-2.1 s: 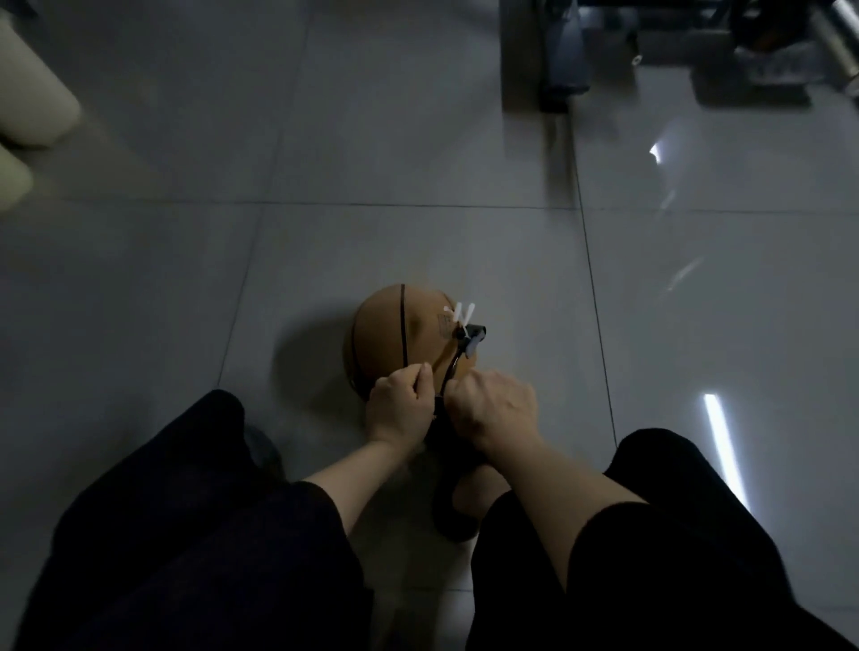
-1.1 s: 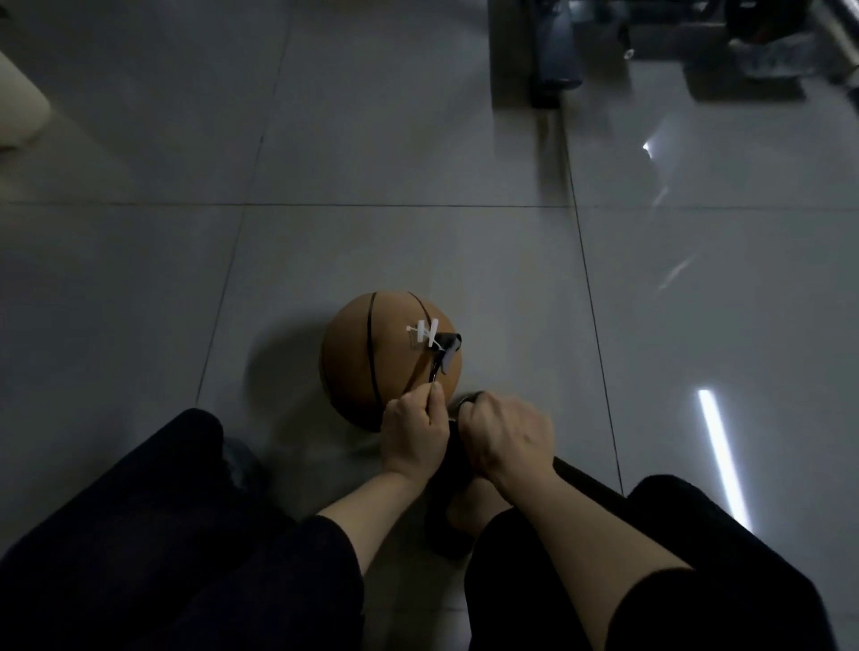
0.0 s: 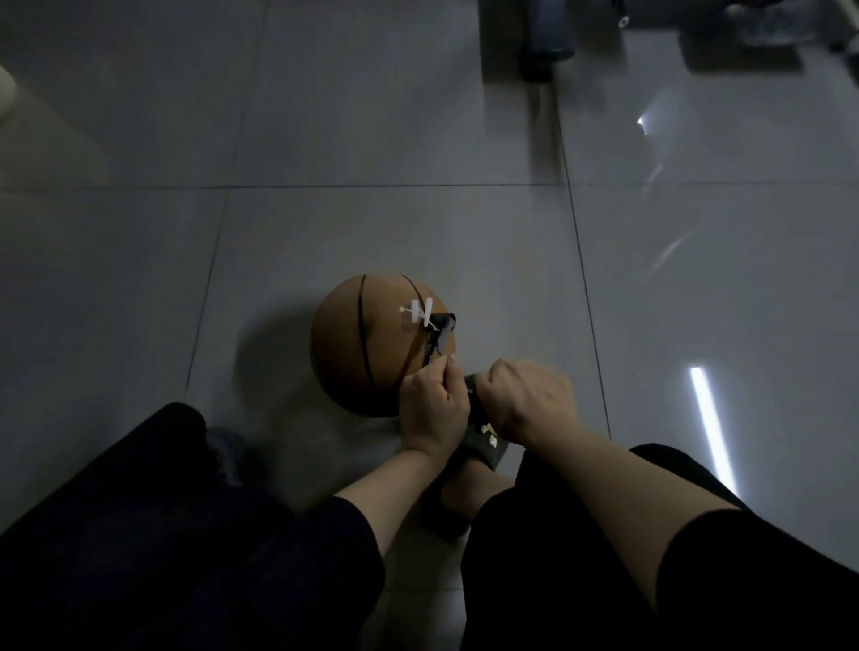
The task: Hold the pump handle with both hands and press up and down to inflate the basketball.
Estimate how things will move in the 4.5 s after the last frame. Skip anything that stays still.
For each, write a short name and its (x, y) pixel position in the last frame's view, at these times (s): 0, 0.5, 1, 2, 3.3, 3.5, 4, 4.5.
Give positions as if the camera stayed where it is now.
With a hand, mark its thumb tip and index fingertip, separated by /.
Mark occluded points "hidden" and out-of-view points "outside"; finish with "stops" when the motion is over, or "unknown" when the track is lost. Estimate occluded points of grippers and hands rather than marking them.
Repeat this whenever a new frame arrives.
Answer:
black hand air pump: (472, 407) (484, 418) (473, 409) (531, 375) (539, 382) (495, 401) (473, 393) (532, 385)
left hand: (449, 355)/(447, 390) (455, 353)/(453, 404) (446, 345)/(452, 393) (506, 281)/(494, 354) (511, 259)/(502, 336) (472, 327)/(477, 379) (453, 349)/(453, 387) (528, 392)/(505, 366)
right hand: (484, 380)/(489, 393) (496, 384)/(515, 403) (491, 382)/(505, 389) (534, 310)/(555, 353) (559, 313)/(570, 357) (507, 381)/(526, 393) (486, 378)/(497, 398) (553, 323)/(565, 360)

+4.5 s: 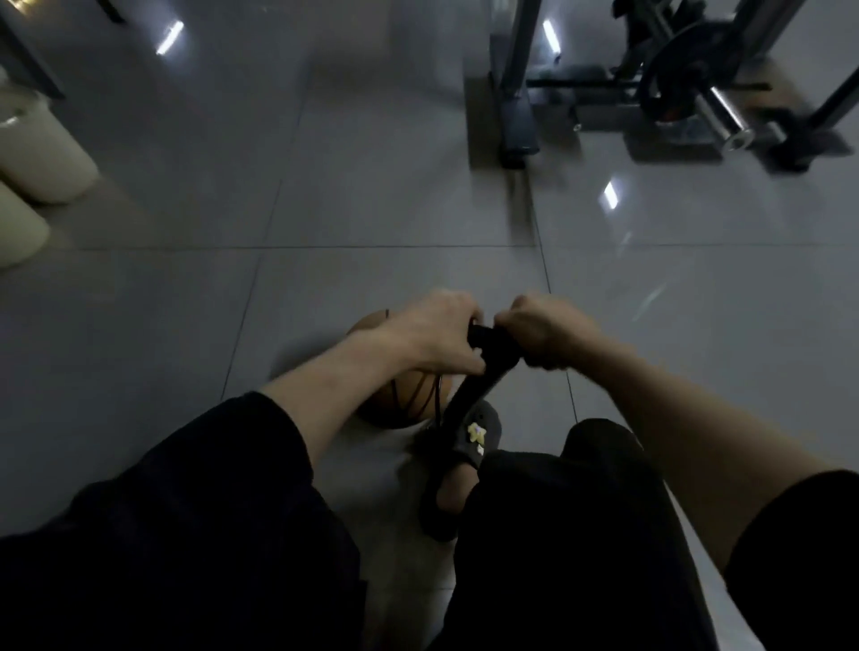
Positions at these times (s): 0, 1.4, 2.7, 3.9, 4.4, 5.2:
black hand air pump: (489, 360) (468, 355) (456, 394) (462, 405) (448, 403) (427, 398)
left hand: (483, 357)/(470, 344) (453, 300)/(443, 325) (441, 347)/(438, 386) (452, 360)/(447, 396) (435, 370)/(433, 401) (424, 384)/(394, 319)
right hand: (502, 323)/(511, 347) (460, 312)/(466, 303) (458, 371)/(471, 386) (466, 381)/(482, 404) (449, 379)/(460, 402) (441, 379)/(446, 392)

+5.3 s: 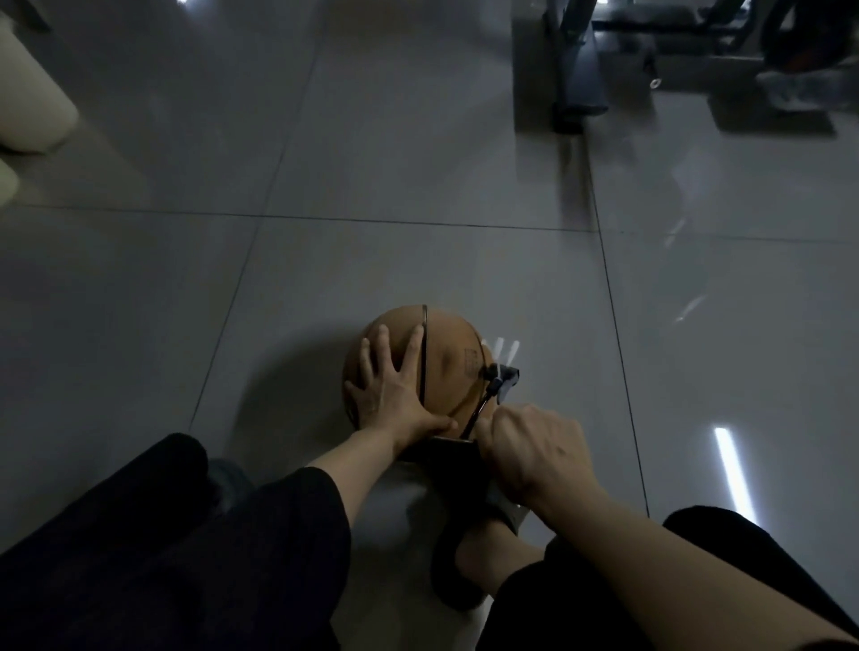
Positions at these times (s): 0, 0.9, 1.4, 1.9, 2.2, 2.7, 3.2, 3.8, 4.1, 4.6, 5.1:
black hand air pump: (463, 455) (549, 448) (514, 460) (591, 435) (500, 483) (525, 510) (570, 454) (455, 457) (480, 492) (523, 461) (480, 457)
left hand: (451, 421)/(413, 327) (526, 360)/(511, 408) (493, 413)/(488, 457) (561, 322)/(552, 417) (485, 424)/(479, 486) (508, 447)/(503, 489) (553, 352)/(523, 383) (439, 394)/(442, 446) (461, 425)/(451, 465) (498, 348)/(477, 385) (462, 400)/(460, 449)
right hand: (488, 422)/(501, 446) (560, 410)/(578, 431) (518, 437)/(529, 457) (592, 353)/(641, 399) (513, 445)/(530, 477) (528, 484)/(545, 515) (578, 414)/(600, 454) (458, 403)/(482, 451) (487, 461)/(504, 493) (540, 396)/(571, 442) (490, 414)/(507, 451)

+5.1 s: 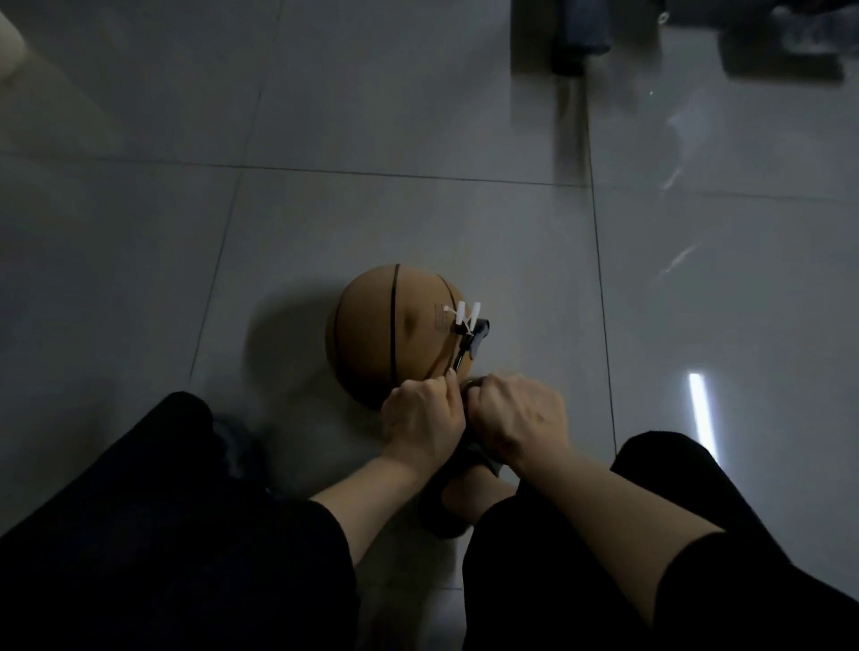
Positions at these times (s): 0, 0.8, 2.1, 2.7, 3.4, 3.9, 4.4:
black hand air pump: (466, 416) (524, 432) (520, 440) (481, 414) (527, 443) (498, 437) (481, 416)
left hand: (450, 365)/(448, 409) (510, 318)/(484, 372) (502, 360)/(482, 392) (469, 360)/(460, 402) (511, 366)/(492, 406) (486, 379)/(474, 421) (469, 359)/(463, 398)
right hand: (476, 378)/(490, 411) (538, 374)/(564, 421) (523, 403)/(543, 440) (493, 390)/(502, 416) (525, 410)/(551, 448) (511, 413)/(523, 442) (492, 387)/(505, 418)

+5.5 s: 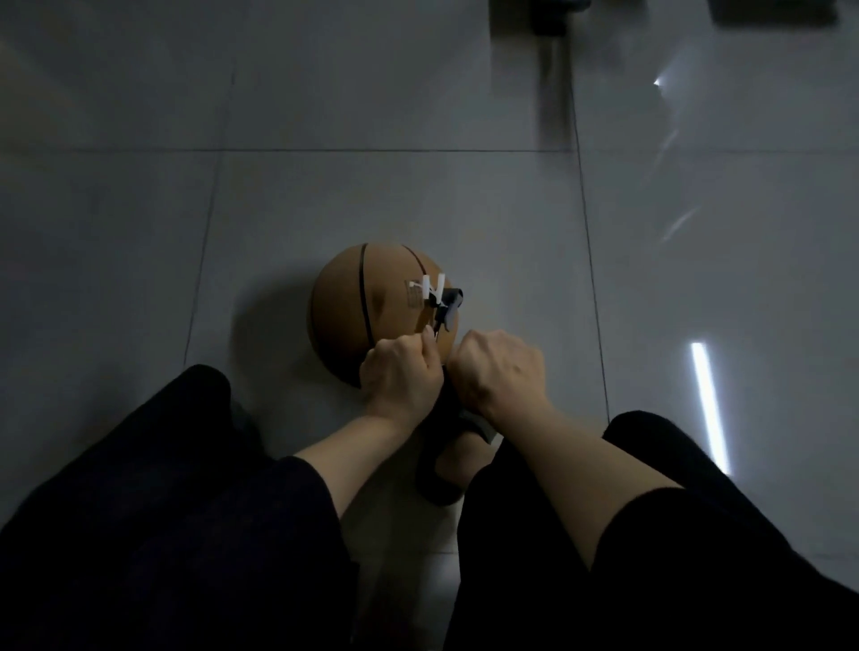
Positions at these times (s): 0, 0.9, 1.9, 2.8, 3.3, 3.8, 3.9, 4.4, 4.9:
black hand air pump: (447, 380) (480, 376) (478, 379) (444, 372) (444, 379) (424, 378) (423, 384) (515, 358) (454, 378)
left hand: (429, 320)/(431, 366) (460, 288)/(452, 325) (459, 259)/(439, 324) (425, 321)/(424, 359) (417, 352)/(354, 261) (423, 351)/(387, 267) (408, 322)/(386, 272) (508, 229)/(476, 288) (434, 335)/(430, 376)
right hand: (469, 342)/(476, 372) (481, 307)/(514, 364) (470, 302)/(510, 361) (431, 325)/(468, 372) (463, 358)/(473, 362) (437, 338)/(460, 367) (444, 349)/(467, 378) (513, 294)/(551, 332) (455, 340)/(475, 369)

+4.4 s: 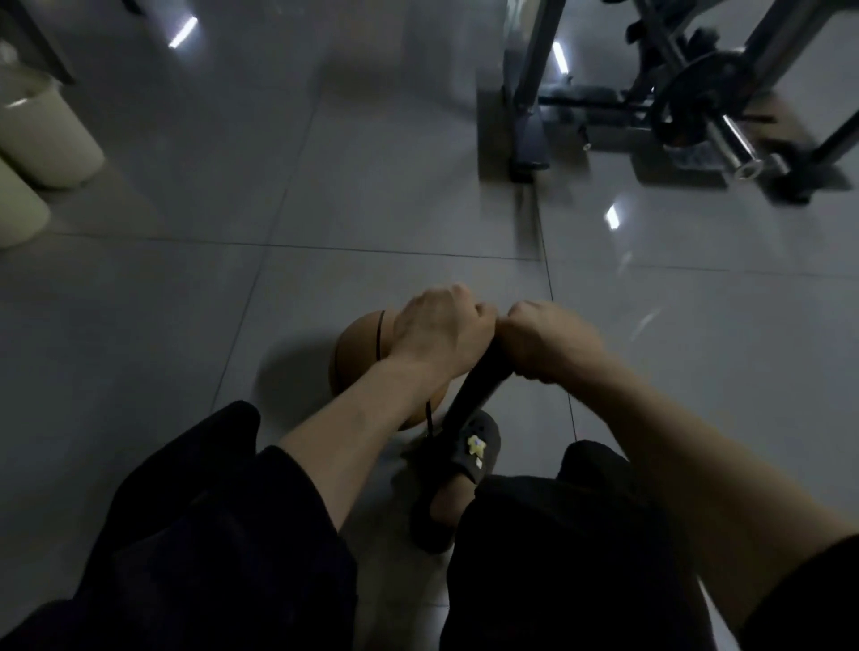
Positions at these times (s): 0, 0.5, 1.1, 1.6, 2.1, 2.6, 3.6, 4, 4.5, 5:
black hand air pump: (491, 362) (450, 407) (493, 375) (497, 422) (475, 366) (441, 401) (477, 398) (443, 396) (447, 422) (451, 403)
left hand: (486, 287)/(468, 320) (436, 375)/(431, 406) (477, 314)/(464, 351) (488, 382)/(484, 416) (471, 292)/(463, 310) (432, 358)/(430, 380) (459, 332)/(464, 342) (426, 353)/(431, 367) (431, 368)/(430, 370) (430, 344)/(440, 349)
right hand: (490, 325)/(512, 347) (451, 380)/(466, 400) (489, 353)/(505, 372) (491, 396)/(504, 418) (471, 312)/(474, 334) (434, 368)/(455, 391) (475, 350)/(501, 390) (438, 361)/(463, 388) (447, 386)/(467, 416) (450, 359)/(477, 394)

